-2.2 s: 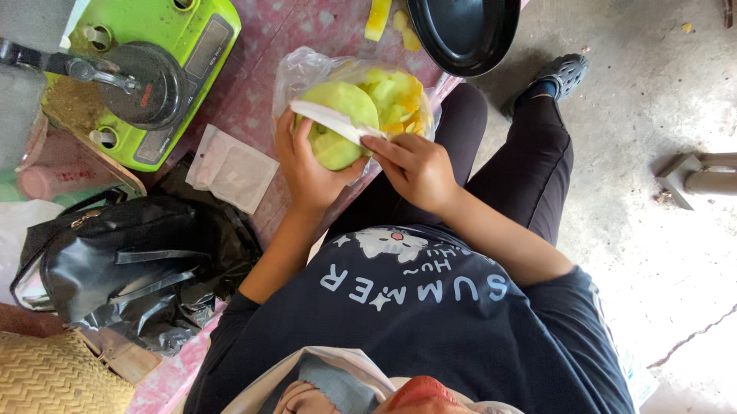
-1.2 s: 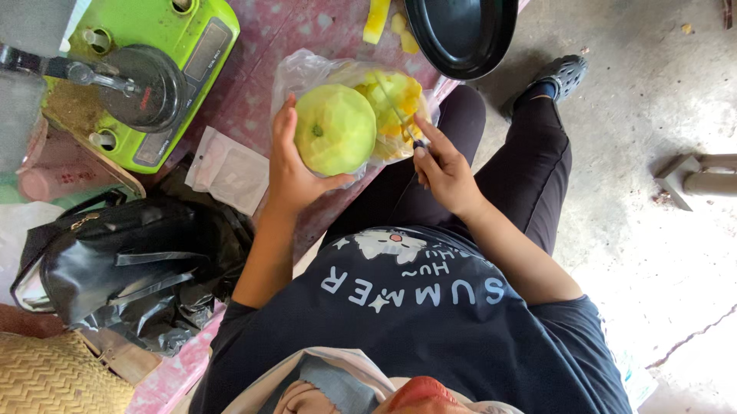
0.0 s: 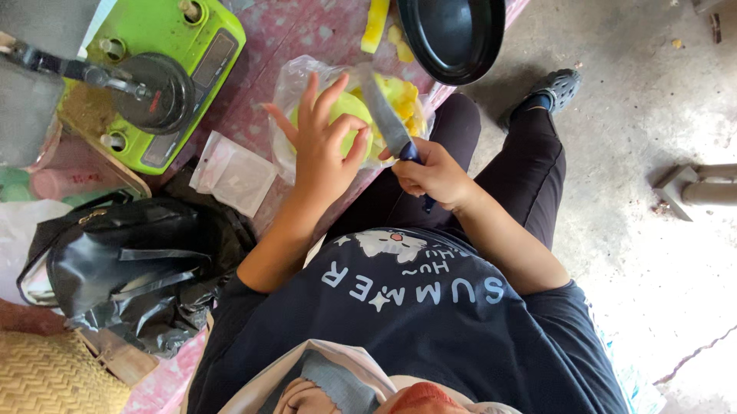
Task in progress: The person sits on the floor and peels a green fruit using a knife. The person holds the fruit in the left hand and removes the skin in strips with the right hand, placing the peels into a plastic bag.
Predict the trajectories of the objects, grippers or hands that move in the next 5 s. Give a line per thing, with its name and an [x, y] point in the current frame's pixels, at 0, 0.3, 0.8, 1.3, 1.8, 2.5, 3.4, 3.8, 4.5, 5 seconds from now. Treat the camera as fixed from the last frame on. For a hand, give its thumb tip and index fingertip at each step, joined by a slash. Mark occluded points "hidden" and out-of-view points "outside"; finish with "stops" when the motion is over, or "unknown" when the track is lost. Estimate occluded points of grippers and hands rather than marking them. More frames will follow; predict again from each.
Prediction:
peeled green melon: [329, 129] [329, 129] [332, 136] [322, 145] [324, 133] [325, 139] [331, 146] [321, 137] stops
knife with blue handle: [400, 138] [400, 127] [387, 127] [375, 124] [376, 118] [380, 78] [323, 19] [338, 76] [321, 106] [343, 112]
clear plastic bag of peels: [357, 117] [357, 117] [357, 117] [357, 117] [357, 117] [345, 114] [338, 103] [341, 112] stops
left hand: [366, 130]/[358, 135] [368, 129]/[362, 116] [333, 189]/[292, 98] [337, 187]/[283, 122] [341, 183]/[297, 104] [325, 184]/[302, 127] [340, 191]/[322, 131] [335, 177]/[288, 115] [346, 158]/[322, 112] [379, 113]/[348, 83]
right hand: [396, 169]/[382, 159] [392, 152]/[382, 146] [379, 152]/[375, 148] [371, 146]/[368, 162] [372, 137]/[370, 152] [371, 100]/[369, 94] [330, 47]/[333, 12] [351, 97]/[356, 70] [329, 130]/[333, 88] [339, 128]/[341, 101]

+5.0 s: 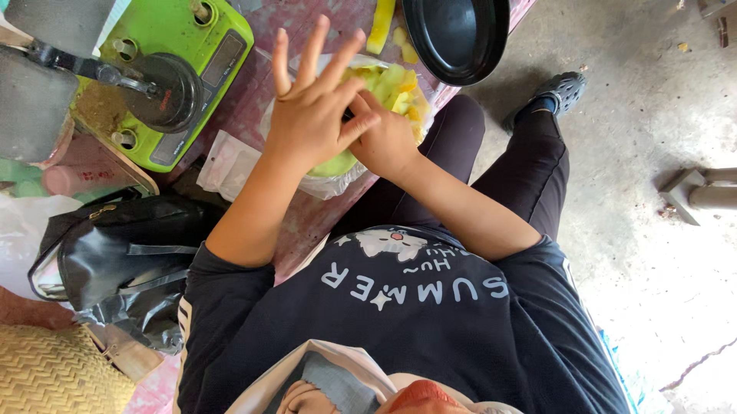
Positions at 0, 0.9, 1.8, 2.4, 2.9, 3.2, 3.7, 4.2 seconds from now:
peeled green melon: [327, 140] [322, 140] [328, 125] [345, 123] stops
knife with blue handle: [348, 115] [358, 83] [371, 144] [375, 131] [380, 131] [380, 131] [391, 140] [373, 122]
left hand: [385, 116]/[354, 86] [320, 140]/[308, 125] [346, 144]/[299, 95] [361, 138]/[320, 99] [360, 134]/[324, 96] [361, 139]/[329, 97] [359, 142]/[331, 99] [361, 142]/[334, 100]
right hand: [343, 131]/[346, 104] [351, 113]/[370, 121] [390, 163]/[383, 147] [393, 155]/[387, 140] [397, 152]/[396, 140] [395, 152]/[394, 140] [404, 159]/[404, 146] [388, 141]/[387, 129]

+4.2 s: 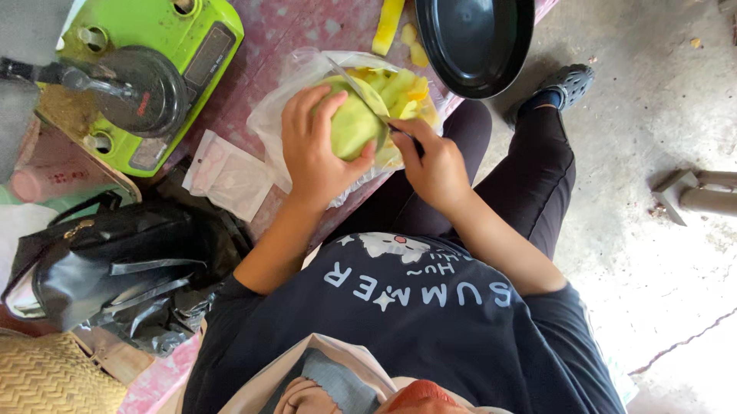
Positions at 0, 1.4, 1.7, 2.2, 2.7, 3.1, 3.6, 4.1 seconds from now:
peeled green melon: [349, 117] [351, 118] [348, 118] [344, 128] [337, 122] [337, 115] [341, 110] [373, 124]
knife with blue handle: [381, 116] [406, 134] [388, 104] [400, 124] [407, 120] [383, 135] [373, 123] [404, 133]
left hand: [368, 138]/[341, 93] [371, 139]/[342, 94] [368, 145]/[343, 104] [362, 157]/[329, 121] [351, 146]/[314, 106] [345, 131]/[311, 87] [358, 124]/[320, 82] [381, 128]/[356, 90]
right hand: [397, 136]/[395, 124] [413, 145]/[413, 133] [394, 114]/[391, 106] [413, 124]/[409, 120] [424, 123]/[414, 102] [396, 154]/[393, 140] [387, 143]/[385, 128] [413, 160]/[412, 142]

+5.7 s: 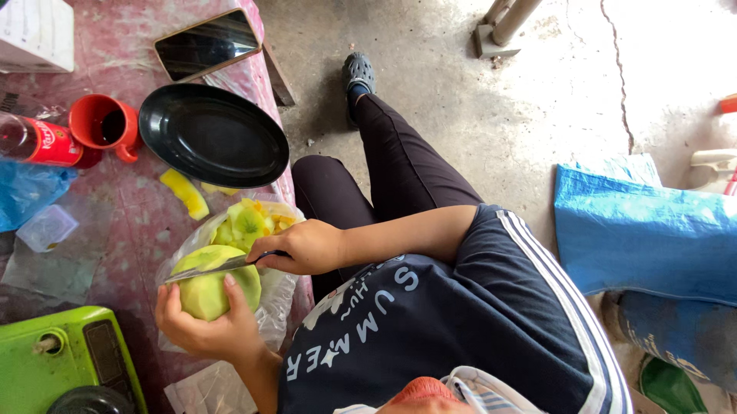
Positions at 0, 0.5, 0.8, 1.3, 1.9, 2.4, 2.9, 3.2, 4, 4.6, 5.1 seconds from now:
peeled green melon: [214, 284] [213, 280] [216, 272] [208, 273] [193, 274] [195, 273] [198, 273] [198, 273] [195, 267] [187, 269] [190, 272]
knife with blue handle: [241, 262] [238, 260] [240, 251] [242, 248] [242, 246] [235, 247] [237, 243] [245, 240] [265, 238] [244, 236] [230, 235]
left hand: [226, 274]/[177, 286] [225, 272]/[174, 287] [221, 270]/[168, 281] [210, 259]/[167, 266] [194, 261]/[154, 269] [196, 262]/[156, 273] [203, 261]/[159, 269] [207, 258]/[160, 265] [212, 255]/[169, 259] stops
right hand: [263, 271]/[252, 261] [263, 265]/[254, 256] [271, 257]/[259, 248] [268, 254]/[256, 247] [273, 252]/[260, 244] [263, 251]/[252, 243] [256, 248]/[252, 233] [262, 245]/[262, 231] [282, 241]/[281, 228] [263, 239]/[263, 227] [246, 236]/[249, 229]

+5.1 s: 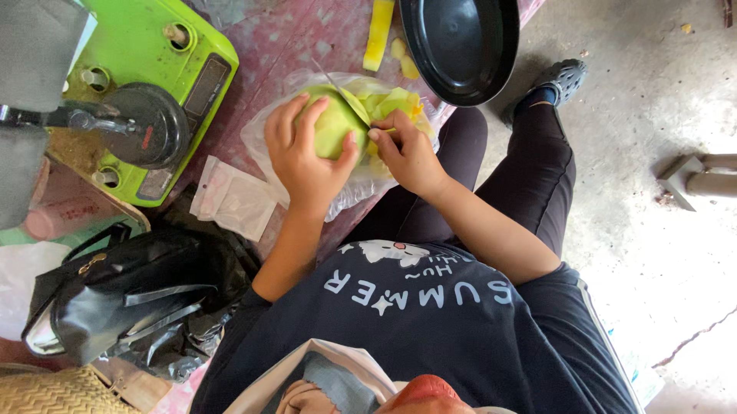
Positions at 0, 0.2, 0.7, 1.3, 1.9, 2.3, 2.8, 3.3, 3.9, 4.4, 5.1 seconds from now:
knife with blue handle: [364, 122] [380, 137] [371, 126] [374, 125] [381, 125] [378, 118] [397, 135] [404, 132] [404, 132] [400, 118] [397, 110]
left hand: [350, 132]/[324, 103] [348, 134]/[324, 104] [350, 138]/[324, 107] [347, 138]/[321, 107] [357, 143]/[332, 115] [359, 147]/[337, 120] [349, 140]/[322, 112] [346, 141]/[318, 113] [342, 139]/[313, 112] [343, 138]/[314, 110] [352, 165]/[284, 111]
right hand: [375, 136]/[380, 132] [391, 154]/[395, 146] [379, 142]/[385, 138] [379, 137]/[385, 135] [381, 133]/[387, 135] [378, 124]/[384, 130] [404, 124]/[405, 140] [418, 110]/[403, 144] [421, 112]/[401, 145] [390, 142]/[402, 135] [379, 134]/[397, 123]

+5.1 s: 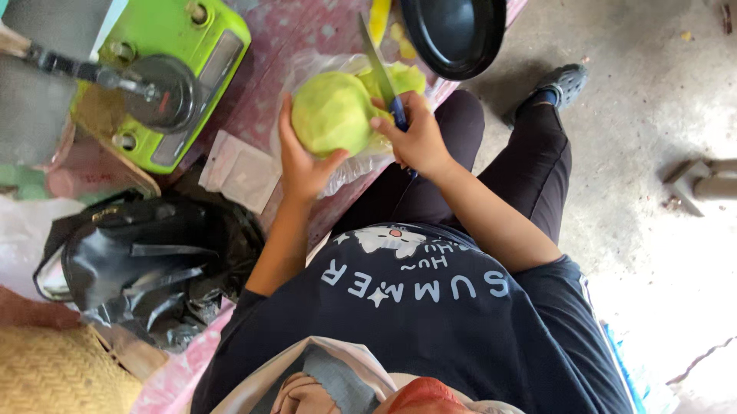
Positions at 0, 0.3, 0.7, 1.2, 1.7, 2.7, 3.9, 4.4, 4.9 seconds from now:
peeled green melon: [332, 114] [336, 118] [345, 120] [324, 125] [299, 142] [325, 128] [328, 109] stops
knife with blue handle: [393, 100] [401, 98] [397, 95] [386, 106] [361, 125] [372, 114] [358, 154] [357, 143] [338, 131]
left hand: [349, 152]/[284, 100] [352, 163]/[280, 98] [360, 163]/[299, 108] [355, 163]/[271, 99] [339, 151]/[315, 92] [330, 128]/[308, 96] [301, 80]/[300, 72] [295, 95]/[290, 80] [301, 100]/[297, 83]
right hand: [375, 122]/[393, 113] [385, 105]/[396, 111] [379, 104]/[389, 122] [385, 103]/[377, 133] [356, 139]/[361, 157] [347, 147]/[359, 107] [367, 165]/[366, 151] [367, 159]/[364, 142] [349, 145]/[345, 127]

